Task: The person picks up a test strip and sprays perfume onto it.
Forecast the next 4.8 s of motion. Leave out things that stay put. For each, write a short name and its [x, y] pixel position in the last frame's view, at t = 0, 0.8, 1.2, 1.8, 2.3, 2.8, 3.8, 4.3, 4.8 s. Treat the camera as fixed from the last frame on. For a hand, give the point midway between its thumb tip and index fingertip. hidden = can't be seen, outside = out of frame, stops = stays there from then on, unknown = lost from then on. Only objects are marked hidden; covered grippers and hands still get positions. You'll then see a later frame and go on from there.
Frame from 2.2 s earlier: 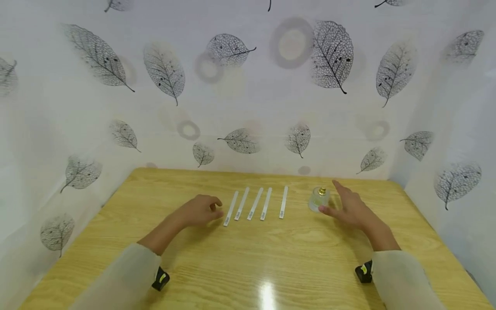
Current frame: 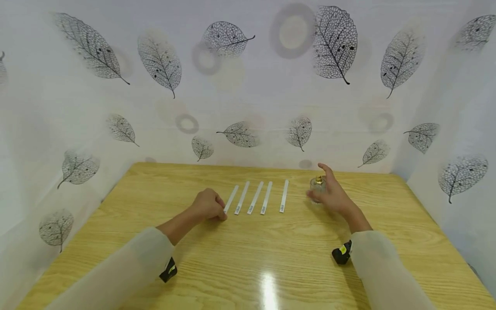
glass perfume bottle with gold sprayer: [318, 189] [316, 175] [310, 174] [304, 171] [297, 169] [293, 168] [292, 170] stops
white paper test strip: [230, 201] [231, 200] [230, 201] [224, 194] [233, 184] [250, 175] [272, 179] stops
left hand: [224, 215] [224, 215] [223, 215] [220, 205] [232, 191] [249, 183] [268, 190] [271, 193] [270, 193]
right hand: [314, 177] [310, 169] [305, 168] [299, 166] [292, 165] [288, 163] [289, 166] stops

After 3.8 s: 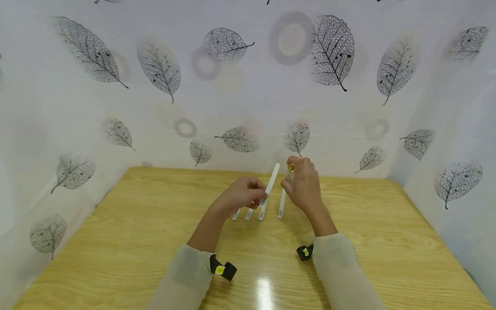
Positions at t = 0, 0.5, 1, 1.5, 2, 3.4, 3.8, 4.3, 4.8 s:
white paper test strip: [270, 183] [275, 184] [274, 185] [274, 185] [274, 185] [273, 186] [273, 187] [267, 184] [255, 184]
left hand: [266, 195] [269, 198] [269, 198] [269, 199] [269, 198] [270, 198] [269, 198] [264, 195] [252, 192]

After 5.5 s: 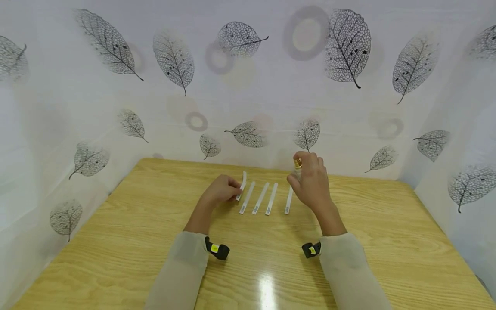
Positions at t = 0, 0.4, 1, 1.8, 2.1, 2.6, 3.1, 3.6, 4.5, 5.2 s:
white paper test strip: [247, 198] [247, 198] [247, 198] [247, 198] [249, 196] [247, 194] [247, 193] [248, 194] [250, 186] [256, 172]
left hand: [242, 190] [237, 193] [233, 193] [240, 202] [242, 207] [240, 207] [238, 206] [238, 208] [237, 199] [249, 189]

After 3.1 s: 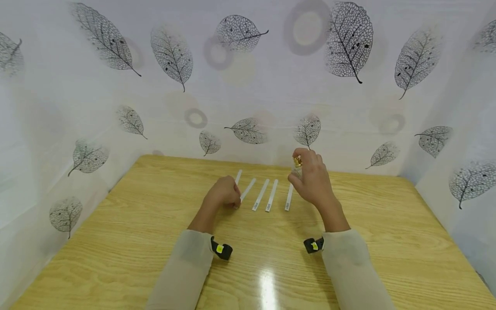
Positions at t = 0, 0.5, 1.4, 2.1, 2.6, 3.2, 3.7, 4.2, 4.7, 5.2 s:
white paper test strip: [246, 192] [247, 192] [247, 187] [256, 178] [269, 176] [270, 176] [271, 177] stops
left hand: [238, 203] [238, 205] [237, 196] [249, 186] [259, 187] [260, 188] [261, 189] stops

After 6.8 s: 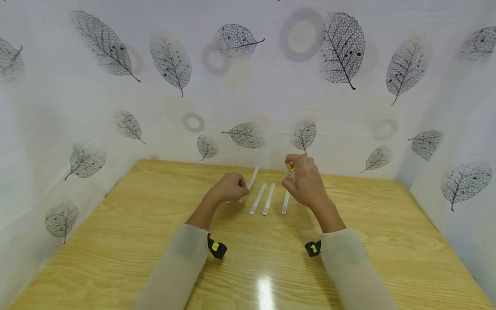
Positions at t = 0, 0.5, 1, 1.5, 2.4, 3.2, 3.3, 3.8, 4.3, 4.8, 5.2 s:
glass perfume bottle with gold sprayer: [291, 174] [293, 182] [294, 185] [296, 186] [297, 187] [296, 187] [296, 187] [295, 188] [295, 187] [292, 184] [290, 183]
left hand: [245, 192] [238, 196] [237, 198] [243, 198] [252, 213] [250, 207] [250, 207] [250, 207] [248, 202] [250, 196] [254, 197]
right hand: [287, 170] [288, 175] [290, 180] [292, 182] [294, 185] [291, 185] [291, 185] [293, 185] [292, 184] [288, 181] [285, 180]

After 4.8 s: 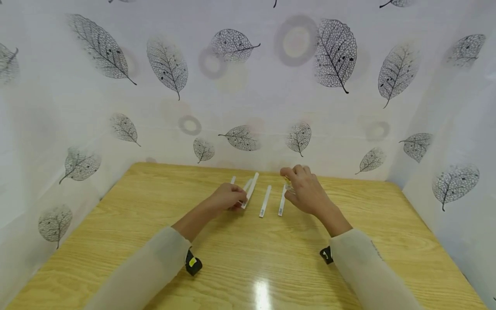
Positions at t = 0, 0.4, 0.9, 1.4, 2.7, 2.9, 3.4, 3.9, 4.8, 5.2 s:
glass perfume bottle with gold sprayer: [288, 186] [286, 185] [285, 183] [284, 184] [277, 185] stops
white paper test strip: [250, 191] [254, 191] [259, 193] [261, 196] [262, 201] [262, 198] [263, 197] [262, 198] stops
left hand: [246, 199] [250, 199] [255, 201] stops

